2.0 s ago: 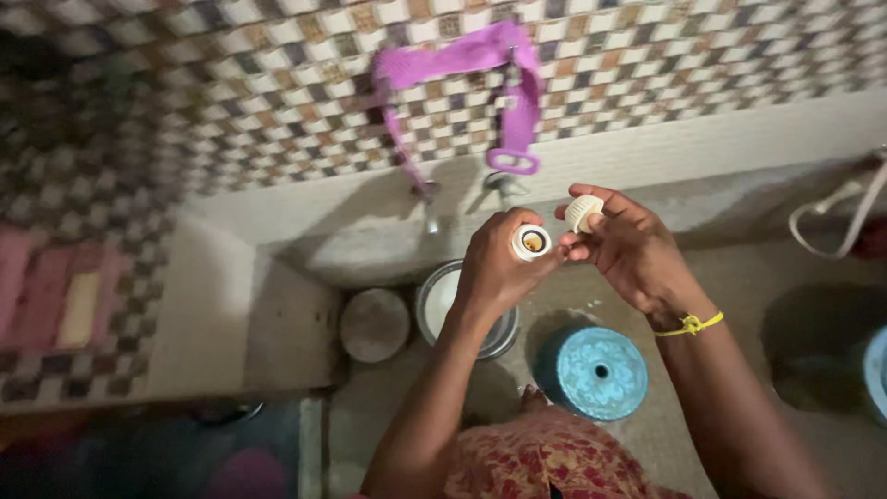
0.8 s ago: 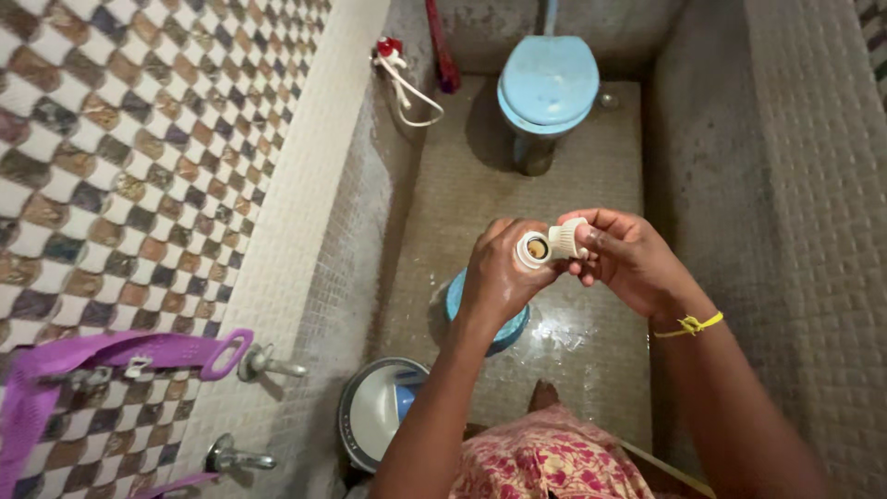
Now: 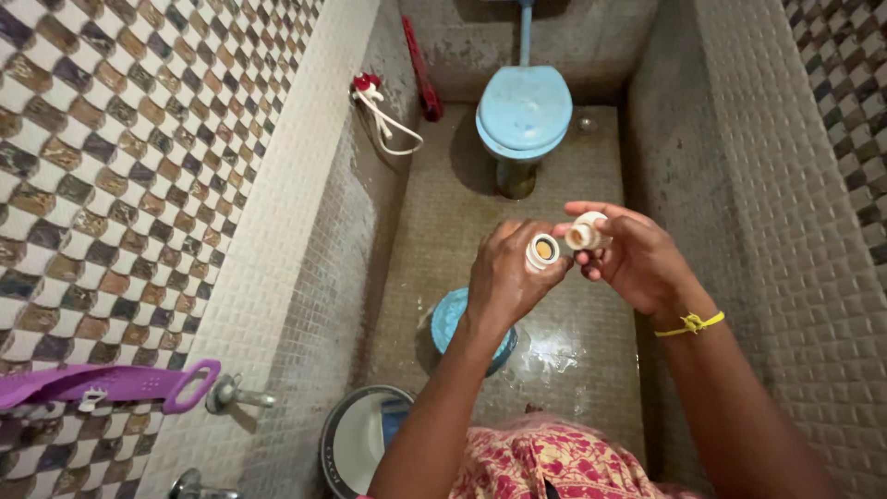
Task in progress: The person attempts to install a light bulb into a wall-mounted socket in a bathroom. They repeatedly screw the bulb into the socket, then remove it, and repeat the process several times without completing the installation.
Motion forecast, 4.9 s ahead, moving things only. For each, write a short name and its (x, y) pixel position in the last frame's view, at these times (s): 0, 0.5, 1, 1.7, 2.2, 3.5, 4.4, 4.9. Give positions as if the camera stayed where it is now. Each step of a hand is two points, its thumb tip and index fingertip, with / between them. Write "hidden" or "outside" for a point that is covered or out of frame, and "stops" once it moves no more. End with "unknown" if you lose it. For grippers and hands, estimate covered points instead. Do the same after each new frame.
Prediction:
white bell-shaped shower head: (542, 252) (539, 244) (538, 244) (534, 240) (538, 240) (530, 220) (528, 221) (526, 212)
white ribbed collar nut: (592, 230) (589, 219) (577, 219) (579, 230) (583, 226) (585, 204) (595, 206) (583, 197)
white ball joint connector: (577, 237) (575, 226) (563, 226) (558, 229) (562, 232) (565, 210) (583, 188) (576, 176)
left hand: (564, 261)/(549, 230) (563, 250)/(549, 219) (563, 255)/(556, 217) (561, 247)/(552, 220) (574, 266)/(544, 216) (566, 241)/(513, 185) (561, 234)/(518, 187) (564, 224)/(519, 181)
right hand: (604, 219)/(574, 211) (593, 215)/(577, 211) (586, 225)/(576, 206) (590, 227)/(583, 201) (587, 222)/(570, 211) (594, 192)/(574, 188) (594, 213)/(598, 191) (575, 207)/(589, 185)

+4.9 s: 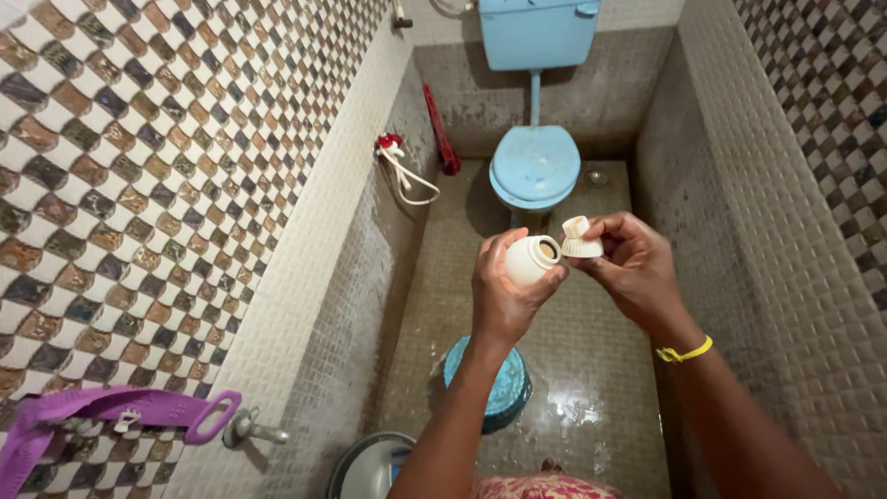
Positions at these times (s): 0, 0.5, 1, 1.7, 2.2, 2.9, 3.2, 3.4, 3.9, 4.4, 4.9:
white bell-shaped shower head: (529, 259) (533, 257) (534, 256) (537, 255) (536, 256) (536, 255) (534, 253) (537, 251) (549, 250) (540, 254) (542, 262)
white ribbed collar nut: (582, 247) (583, 242) (593, 243) (593, 242) (594, 251) (593, 250) (585, 250) (587, 244) (594, 248) (597, 263) (588, 276)
white ball joint connector: (575, 227) (576, 225) (577, 240) (573, 237) (574, 250) (575, 251) (599, 244) hidden hidden hidden hidden
left hand: (564, 271)/(522, 231) (566, 269)/(525, 230) (573, 268)/(527, 229) (571, 270)/(536, 224) (577, 279)/(526, 225) (553, 268)/(524, 222) (552, 263)/(521, 220) (563, 268)/(516, 214) (584, 273)/(523, 216) (568, 267)/(514, 221) (566, 291)/(533, 241)
right hand: (575, 256)/(587, 235) (577, 258)/(586, 239) (573, 261)/(576, 224) (571, 253)/(573, 220) (576, 266)/(566, 239) (574, 270)/(575, 237) (572, 273)/(565, 233) (590, 259)/(585, 220) (609, 247)/(596, 234) (602, 248)/(586, 242) (568, 253)/(551, 254)

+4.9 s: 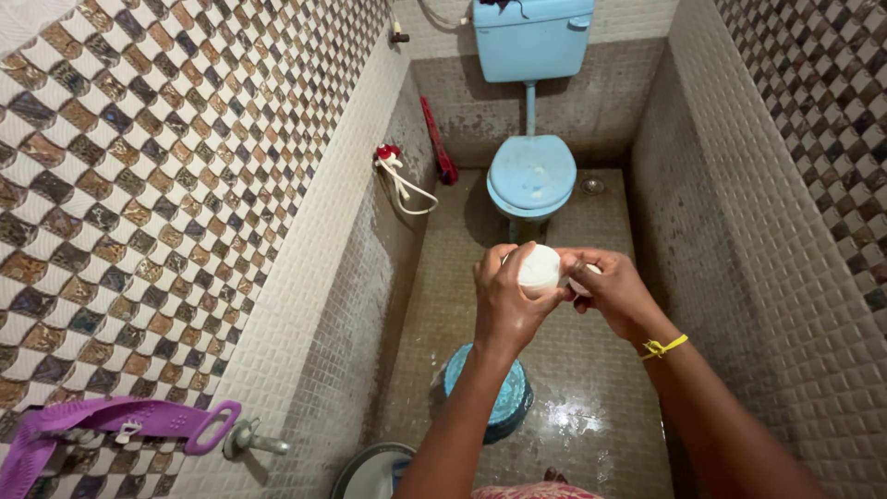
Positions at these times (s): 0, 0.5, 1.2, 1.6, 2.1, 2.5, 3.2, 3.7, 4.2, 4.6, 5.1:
white bell-shaped shower head: (539, 268) (541, 274) (488, 284) (450, 285) (410, 298) (374, 329) (301, 387) (302, 397) (231, 418) (69, 419) outside
white ribbed collar nut: (585, 280) (561, 290) (529, 304) (487, 284) hidden hidden hidden hidden hidden hidden hidden
left hand: (563, 296)/(530, 246) (551, 301)/(523, 239) (514, 308)/(467, 258) (455, 311)/(416, 267) (414, 328)/(375, 316) (396, 351)/(335, 313) (339, 392)/(278, 370) (339, 398)/(268, 386) (268, 412)/(185, 404) (112, 394)/outside (32, 399)/outside
right hand: (564, 257)/(549, 259) (535, 297)/(532, 277) (503, 280)/(495, 286) (454, 300)/(455, 266) (416, 329)/(413, 265) (379, 361)/(368, 300) (295, 381)/(302, 359) (302, 392)/(310, 374) (216, 405)/(229, 390) (36, 409)/(29, 396) outside

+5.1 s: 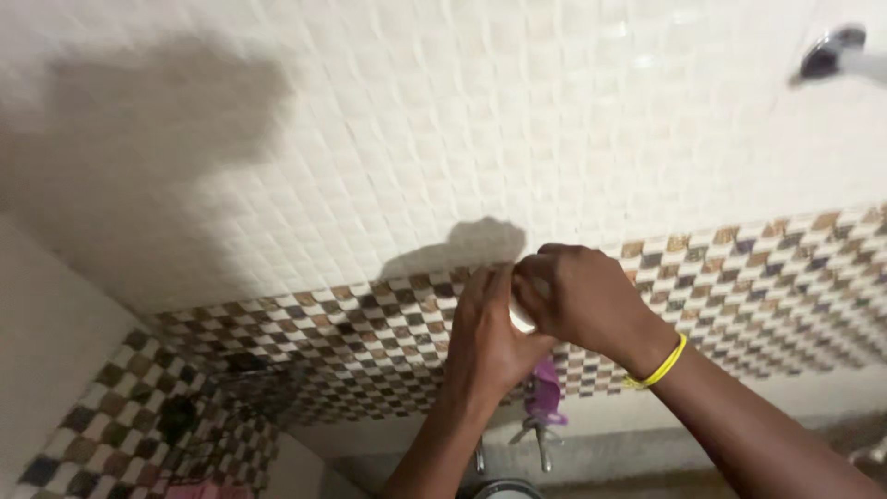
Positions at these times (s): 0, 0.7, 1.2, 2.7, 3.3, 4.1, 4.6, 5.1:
white bell-shaped shower head: (523, 310) (469, 137) outside outside outside (504, 87) outside outside
white ribbed collar nut: hidden hidden (484, 22) outside outside outside outside outside
left hand: (564, 324)/(518, 266) (530, 168)/(437, 64) outside outside outside (520, 5)/outside outside outside
right hand: (519, 290)/(528, 282) (503, 114)/(495, 101) outside outside outside outside outside outside

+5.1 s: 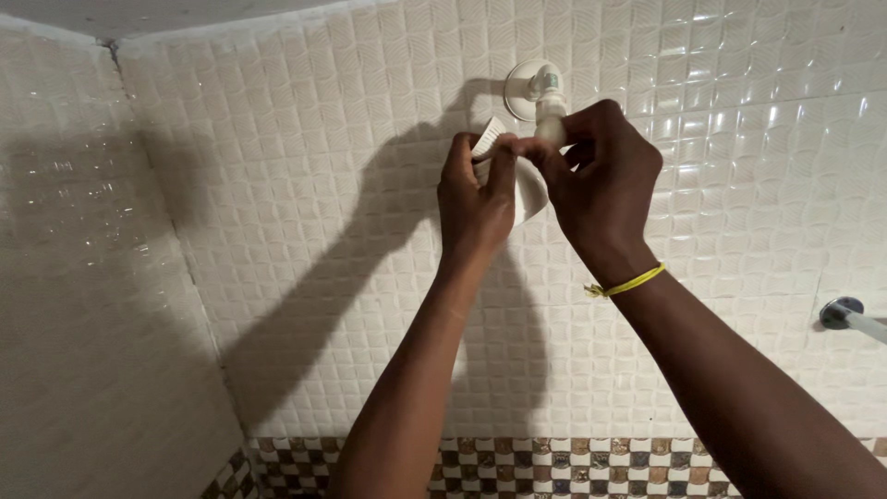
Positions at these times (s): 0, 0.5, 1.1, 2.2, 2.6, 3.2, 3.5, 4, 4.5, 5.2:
white bell-shaped shower head: (523, 191) (530, 172) (520, 163) (521, 213) (525, 204) (521, 178) (523, 181) (524, 184) (529, 178) (531, 198)
white ribbed collar nut: (488, 137) (503, 111) (490, 107) (513, 152) (506, 138) (504, 112) (503, 115) (506, 123) (515, 119) (515, 142)
white ball joint connector: (550, 126) (543, 120) (534, 107) (522, 113) (510, 107) (504, 92) (505, 96) (510, 103) (515, 102) (524, 112)
left hand: (512, 137)/(502, 143) (529, 113)/(512, 121) (515, 106)/(501, 110) (530, 168)/(512, 152) (530, 149)/(502, 130) (523, 128)/(494, 111) (528, 125)/(493, 122) (527, 143)/(508, 146) (542, 124)/(521, 129) (540, 144)/(528, 153)
right hand: (522, 140)/(564, 135) (550, 99)/(535, 128) (526, 102)/(543, 128) (542, 108)/(526, 127) (526, 107)/(524, 133) (512, 82)/(504, 112) (508, 81)/(503, 113) (508, 92)/(505, 129) (515, 83)/(511, 107) (525, 80)/(518, 96)

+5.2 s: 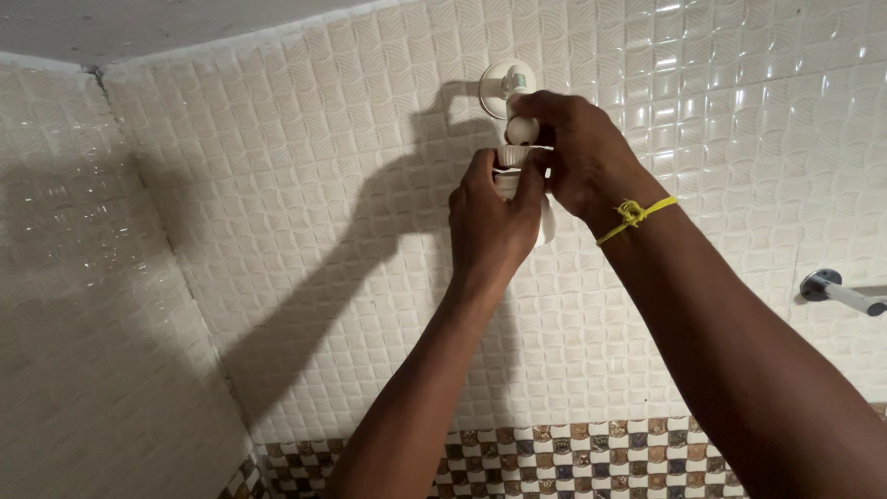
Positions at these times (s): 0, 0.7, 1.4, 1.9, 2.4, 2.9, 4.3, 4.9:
white bell-shaped shower head: (531, 209) (528, 224) (533, 250) (528, 244) (525, 244) (527, 265) (535, 283) (535, 284)
white ribbed collar nut: (513, 155) (514, 171) (526, 189) (530, 205) (531, 204) (527, 213) (506, 210) (506, 204)
white ball joint connector: (521, 126) (528, 141) (539, 175) (540, 186) (536, 188) (546, 195) (537, 210) (527, 207)
left hand: (538, 157)/(526, 165) (538, 173)/(525, 183) (552, 198)/(529, 182) (556, 215)/(509, 170) (550, 219)/(522, 192) (551, 223)/(519, 197) (516, 220)/(515, 206) (506, 216)/(501, 204)
right hand: (520, 96)/(514, 111) (524, 108)/(522, 139) (545, 175)/(534, 180) (537, 187)/(530, 196) (549, 186)/(533, 194) (565, 180)/(545, 191) (523, 227)/(523, 199) (524, 224)/(518, 187)

